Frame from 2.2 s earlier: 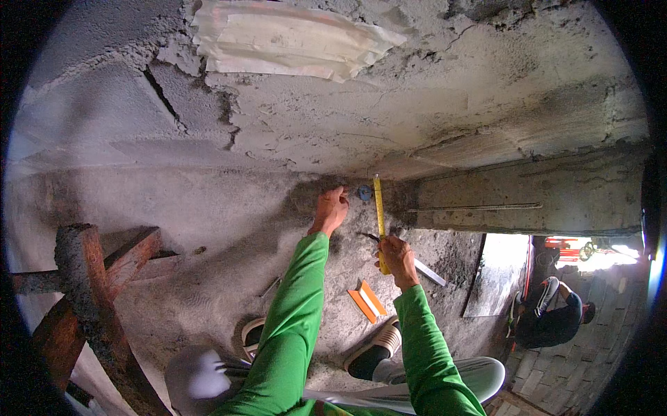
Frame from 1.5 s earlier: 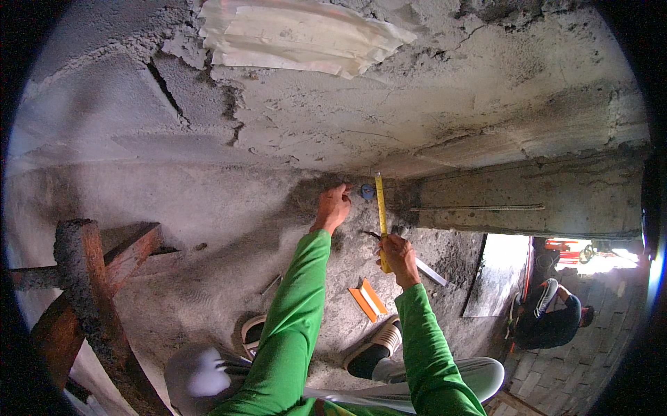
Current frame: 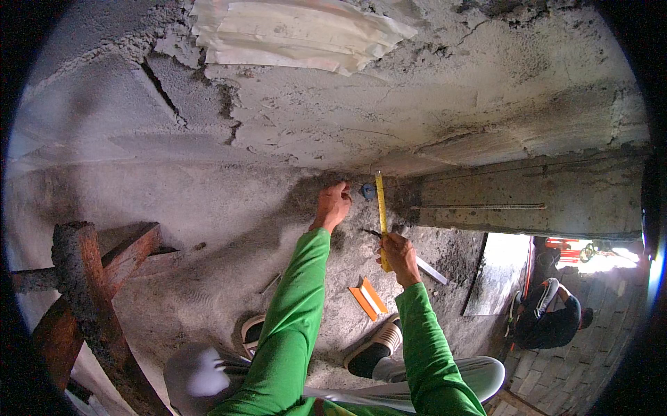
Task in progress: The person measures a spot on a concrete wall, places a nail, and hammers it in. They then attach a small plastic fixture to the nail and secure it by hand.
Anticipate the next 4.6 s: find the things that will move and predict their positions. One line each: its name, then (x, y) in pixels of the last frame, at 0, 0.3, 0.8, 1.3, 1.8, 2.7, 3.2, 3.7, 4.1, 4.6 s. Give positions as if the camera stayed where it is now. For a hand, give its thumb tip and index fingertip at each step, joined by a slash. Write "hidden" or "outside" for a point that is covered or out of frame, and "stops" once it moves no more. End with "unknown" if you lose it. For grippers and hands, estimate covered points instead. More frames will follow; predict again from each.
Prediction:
yellow tape measure: (387, 260) (387, 260) (387, 260) (387, 260) (388, 269) (392, 269) (387, 282) (383, 287) (362, 288) (363, 281)
left hand: (344, 195)/(345, 187) (344, 195)/(345, 187) (343, 195)/(346, 187) (344, 194)/(346, 187) (344, 191)/(347, 184) (364, 169)/(363, 172) (363, 170)/(359, 170) (361, 172)/(355, 171) (361, 171)/(362, 173) (361, 171)/(364, 172)
right hand: (384, 240)/(380, 243) (383, 241)/(380, 242) (384, 240)/(380, 244) (384, 238)/(381, 244) (388, 249)/(385, 251) (403, 245)/(394, 245) (395, 259)/(386, 261) (382, 267)/(376, 271) (363, 283)/(370, 284) (360, 283)/(368, 267)

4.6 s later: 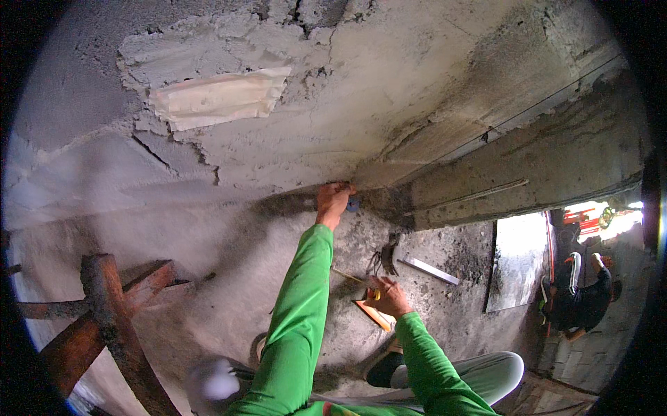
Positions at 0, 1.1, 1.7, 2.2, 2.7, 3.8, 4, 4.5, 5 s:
blue and black plumb bob on a string: (352, 205) (352, 206) (358, 205) (365, 210) (381, 219) (398, 213) (403, 215) (404, 216) (410, 219)
left hand: (349, 189)/(352, 190) (346, 189)/(343, 190) (348, 187)/(344, 189) (346, 189)/(347, 191) (346, 188)/(348, 191) (311, 196)/(314, 196) (306, 200)/(310, 200) (299, 208)/(295, 199) (248, 204)/(246, 193)
right hand: (367, 295)/(373, 279) (341, 213)/(357, 195) (347, 210)/(355, 200) (355, 214)/(362, 204) (369, 225)/(375, 213) (380, 218)/(387, 203) (382, 220)/(389, 205) stops

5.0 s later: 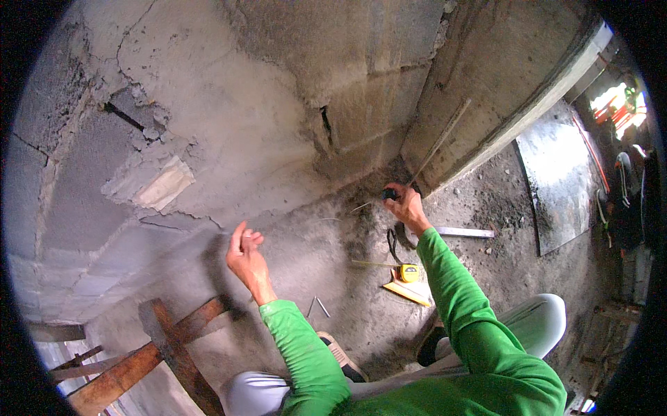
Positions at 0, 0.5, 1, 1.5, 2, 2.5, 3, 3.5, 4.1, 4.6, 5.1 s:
blue and black plumb bob on a string: (390, 193) (395, 191) (383, 190) (375, 193) (369, 193) (366, 193) (351, 197) stops
steel nail: hidden hidden hidden (317, 216) (329, 206) (327, 204) (338, 214) (335, 221) (305, 229) (282, 235) (308, 217)
left hand: (245, 234)/(243, 226) (273, 230)/(274, 223) (312, 224)/(315, 218) (321, 217)/(321, 205) (329, 207)/(329, 197) (325, 206)/(324, 200) (333, 217)/(333, 212) (325, 218)/(326, 217) (268, 225)/(272, 224) (284, 239)/(288, 242) (323, 205)/(326, 210)
right hand: (386, 202)/(390, 188) (387, 198)/(393, 184) (378, 196)/(383, 183) (371, 199)/(375, 187) (366, 202)/(370, 187) (365, 201)/(369, 182) (349, 217)/(346, 214) (350, 223)/(352, 222) (400, 224)/(400, 215) (357, 220)/(356, 198) (425, 236)/(427, 218)

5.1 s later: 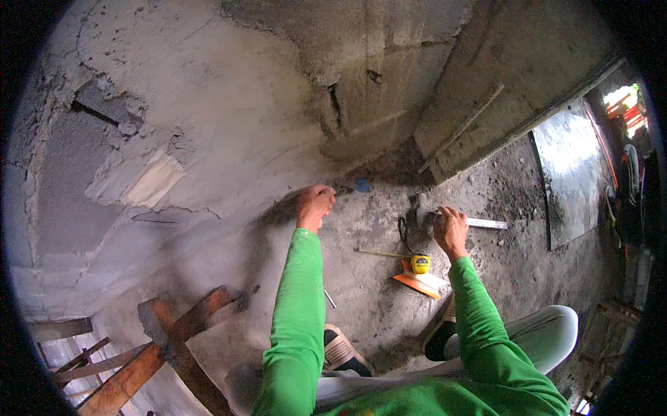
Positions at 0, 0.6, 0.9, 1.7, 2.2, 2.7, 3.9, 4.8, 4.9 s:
claw hammer with metal handle: (467, 222) (466, 221) (458, 220) (454, 227) (432, 231) (422, 230) (413, 212) (414, 226) (412, 230)
steel nail: (314, 204) (342, 185) (344, 182) (345, 183) (342, 185) (341, 186) (341, 186) (347, 182) (349, 182)
left hand: (330, 191)/(334, 195) (346, 181)/(349, 189) (348, 179)/(351, 185) (349, 178)/(354, 186) (346, 179)/(353, 187) (345, 180)/(352, 188) (349, 180)/(352, 185) (356, 180)/(358, 184) (357, 179)/(359, 183)
right hand: (437, 224)/(439, 206) (444, 226)/(443, 211) (429, 251)/(429, 245) (448, 230)/(444, 218) (422, 241)/(421, 225) (407, 247)/(410, 227) (398, 237)/(396, 218) (405, 241)/(405, 222) (404, 243)/(401, 223)

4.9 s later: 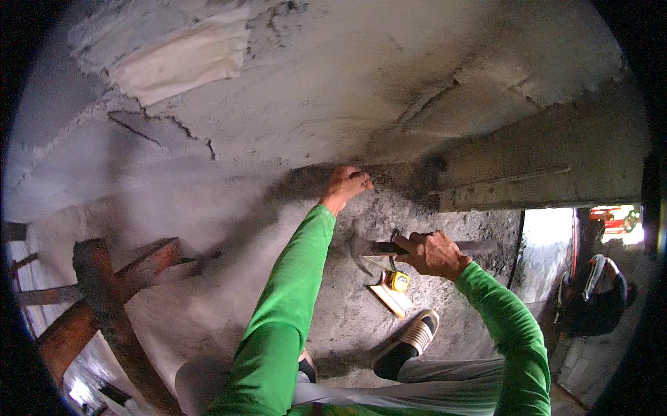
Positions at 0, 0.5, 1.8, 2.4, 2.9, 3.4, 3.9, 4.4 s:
claw hammer with metal handle: (419, 249) (429, 205) (430, 207) (418, 244) (442, 219) (433, 209) (434, 196) (438, 212)
right hand: (400, 258)/(401, 237) (412, 228)/(410, 209) (413, 233)/(420, 223) (402, 255)/(411, 239) (436, 237)/(434, 214) (424, 229)/(427, 205) (428, 223)/(430, 203) (431, 227)/(428, 212)

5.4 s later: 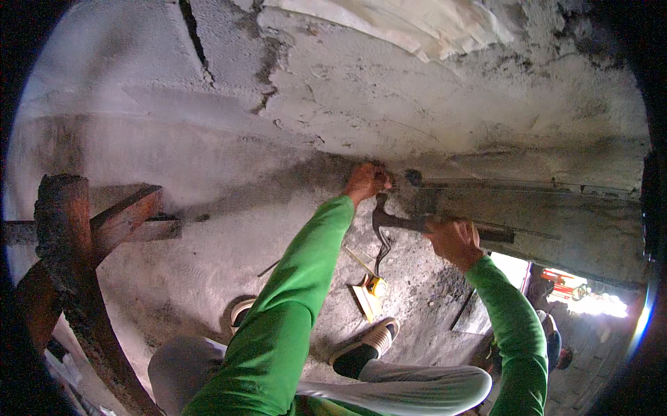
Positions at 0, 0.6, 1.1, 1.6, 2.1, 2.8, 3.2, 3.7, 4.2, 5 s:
claw hammer with metal handle: (438, 228) (422, 260) (434, 228) (435, 232) (426, 238) (374, 264) stops
blue and black plumb bob on a string: (414, 178) (414, 178) (414, 178) (414, 178) (414, 178) (440, 233) (505, 280) (609, 288) (591, 268) (592, 271)
right hand: (425, 249)/(429, 235) (419, 263)/(424, 250) (418, 246)/(426, 234) (424, 245)/(429, 232) (418, 249)/(422, 232) (395, 228)/(403, 223) (438, 262)/(430, 258) (529, 258)/(540, 261) (512, 235)/(519, 238) (495, 243)/(514, 242)

